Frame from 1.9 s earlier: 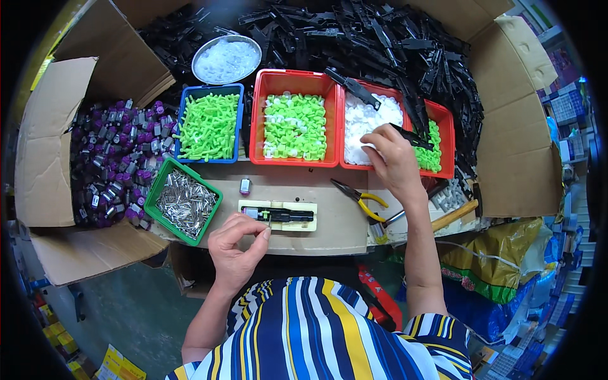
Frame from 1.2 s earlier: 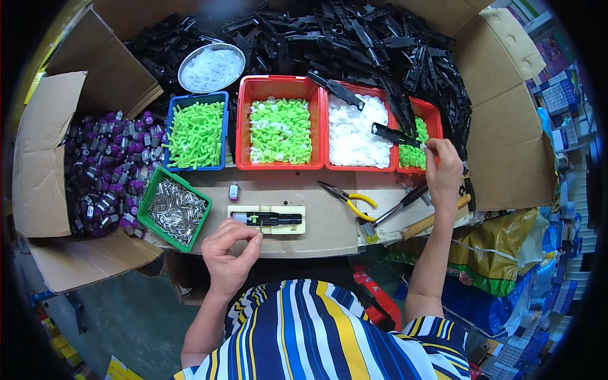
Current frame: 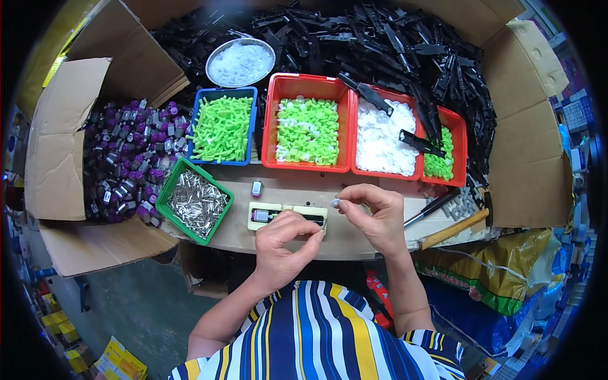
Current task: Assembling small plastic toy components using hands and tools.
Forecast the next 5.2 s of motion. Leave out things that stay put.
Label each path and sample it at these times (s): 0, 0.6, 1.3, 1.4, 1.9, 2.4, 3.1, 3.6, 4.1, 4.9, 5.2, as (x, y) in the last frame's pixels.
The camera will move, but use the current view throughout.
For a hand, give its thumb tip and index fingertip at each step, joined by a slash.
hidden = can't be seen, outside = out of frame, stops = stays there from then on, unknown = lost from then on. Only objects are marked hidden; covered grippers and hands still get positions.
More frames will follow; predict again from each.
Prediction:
small white plastic gear: (336, 202) (317, 212) (312, 212) (312, 212) (310, 213) (302, 222) (290, 221) (285, 221) (287, 220) (287, 220) hidden
thin metal pin: (324, 224) (315, 221) (310, 220) (309, 220) (307, 222) (300, 226) hidden hidden hidden hidden hidden
left hand: (317, 236)/(316, 234) (308, 231)/(308, 230) (304, 232)/(303, 228) (304, 233)/(302, 229) (300, 233)/(300, 230) (296, 235)/(292, 229) (288, 238)/(281, 210) (277, 239)/(274, 226) (287, 241)/(284, 229) (279, 238)/(284, 227) (279, 239)/(284, 227)
right hand: (342, 202)/(340, 197) (324, 217)/(323, 209) (318, 217)/(319, 209) (318, 216)/(319, 209) (315, 217)/(316, 211) (313, 226)/(310, 223) (299, 227)/(298, 220) (294, 226)/(294, 221) (296, 226)/(294, 218) (296, 226)/(289, 212) (297, 228)/(290, 215)

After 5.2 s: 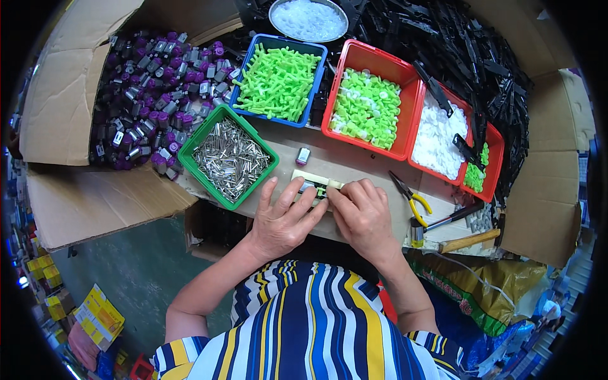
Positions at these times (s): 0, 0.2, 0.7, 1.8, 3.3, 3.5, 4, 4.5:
small green plastic gear: hidden hidden hidden hidden (393, 189) (384, 188) (362, 195) (348, 200)
long black plastic housing piece: (468, 152) (468, 152) (468, 152) (458, 152) (469, 165) stops
left hand: (311, 215)/(321, 203) (308, 216)/(319, 203) (289, 197)/(292, 187) (244, 170)/(242, 161) (239, 162)/(237, 154) (238, 162)/(236, 155) (326, 206)/(327, 196) (340, 211)/(325, 196)
right hand: (334, 207)/(331, 192) (332, 207)/(330, 191) (450, 178)/(452, 174) (467, 173)/(471, 170) (398, 182)/(395, 182) (387, 183)/(383, 183) (371, 192)/(361, 191) (356, 195)/(345, 194)

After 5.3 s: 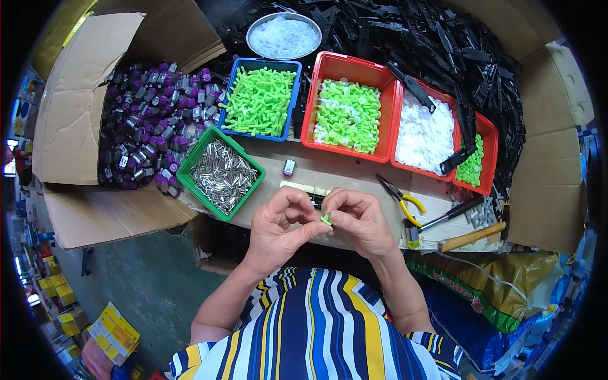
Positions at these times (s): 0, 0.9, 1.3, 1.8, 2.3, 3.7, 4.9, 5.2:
small green plastic gear: (326, 219) (319, 225) (320, 218) (316, 215) (318, 203) (307, 202) (316, 202) (318, 202)
thin metal pin: (329, 225) (318, 223) (320, 218) (316, 214) (318, 203) hidden hidden hidden
left hand: (322, 223)/(307, 207) (324, 239)/(317, 213) (325, 233)/(318, 209) (322, 230)/(315, 204) (309, 220)/(306, 203) (299, 222)/(303, 209) (300, 217)/(310, 208) (301, 222)/(312, 209)
right hand: (329, 215)/(327, 215) (325, 231)/(322, 218) (326, 226)/(326, 218) (323, 223)/(324, 216) (331, 212)/(331, 205) (314, 213)/(315, 196) (324, 206)/(323, 199) (329, 205)/(325, 191)

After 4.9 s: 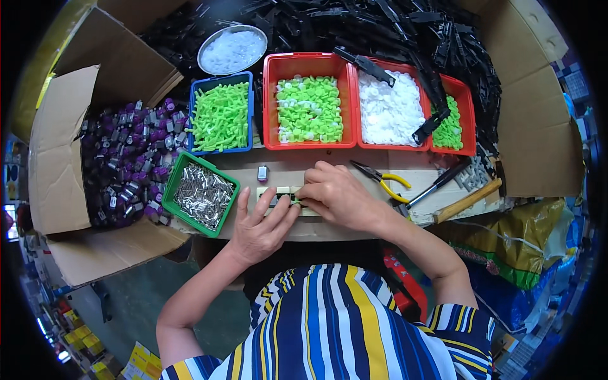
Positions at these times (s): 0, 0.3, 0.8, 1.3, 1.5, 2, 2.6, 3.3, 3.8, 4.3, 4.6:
right hand: (306, 204)/(303, 196) (309, 202)/(302, 189) (314, 206)/(310, 193) (332, 203)/(331, 192) (320, 206)/(317, 195) (307, 208)/(303, 200) (310, 207)/(305, 191) (303, 212)/(297, 198) (307, 211)/(305, 184) (309, 214)/(303, 193) (414, 178)/(416, 160)

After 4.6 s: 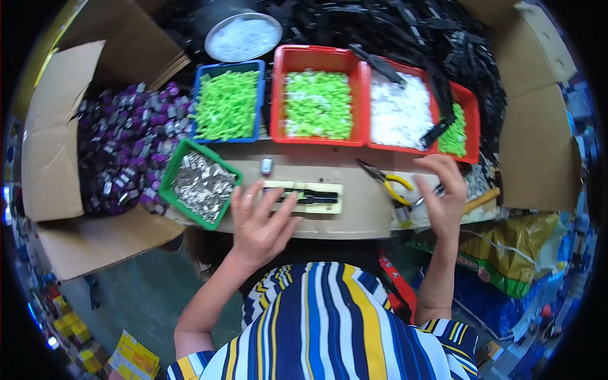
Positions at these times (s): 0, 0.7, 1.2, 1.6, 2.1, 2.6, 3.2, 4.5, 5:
mallet with black grip and yellow tip: (430, 194) (430, 194) (437, 204) (406, 213) stops
green plastic piston rod: hidden hidden hidden hidden hidden hidden hidden (225, 106) (225, 43)
left hand: (292, 219)/(291, 197) (238, 208)/(235, 190) (242, 211)/(241, 195) (245, 212)/(247, 196) (262, 214)/(265, 200) (257, 214)/(262, 201) (211, 184)/(207, 171) (224, 106)/(221, 107) (221, 44)/(216, 43)
right hand: (416, 181)/(419, 164) (452, 189)/(456, 180) (448, 207)/(448, 193) (424, 213)/(430, 197) (456, 188)/(463, 169) (424, 182)/(425, 162) (414, 178)/(415, 166) (403, 176)/(403, 166) (404, 178)/(406, 168)

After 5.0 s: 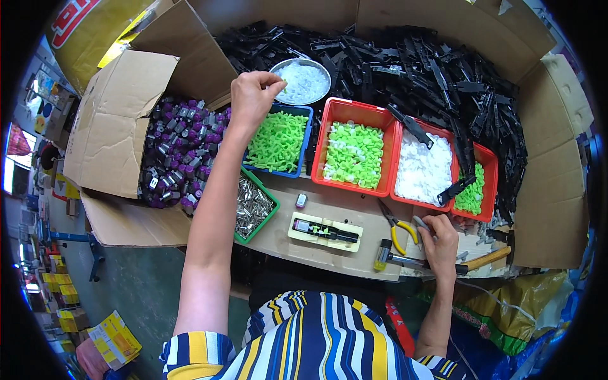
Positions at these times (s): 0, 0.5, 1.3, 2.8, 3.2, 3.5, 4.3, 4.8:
gray plastic cylinder: (421, 223) (426, 222) (346, 220) (342, 236) (344, 240) (345, 240) (353, 235) (351, 236)
green plastic piston rod: (284, 83) (269, 69) (321, 210) (326, 232) (328, 235) (328, 235) (333, 230) (334, 230)
left hand: (281, 83)/(276, 81) (267, 72)/(264, 70) (306, 214)/(309, 204) (319, 231)/(317, 225) (321, 237)/(323, 229) (320, 240)/(323, 230) (315, 231)/(317, 219) (318, 244)/(323, 233)
right hand: (423, 229)/(427, 221) (428, 230)/(432, 220) (354, 230)/(354, 216) (352, 245)/(353, 232) (355, 247)/(354, 238) (355, 247)/(353, 238) (362, 243)/(362, 233) (362, 243)/(361, 234)

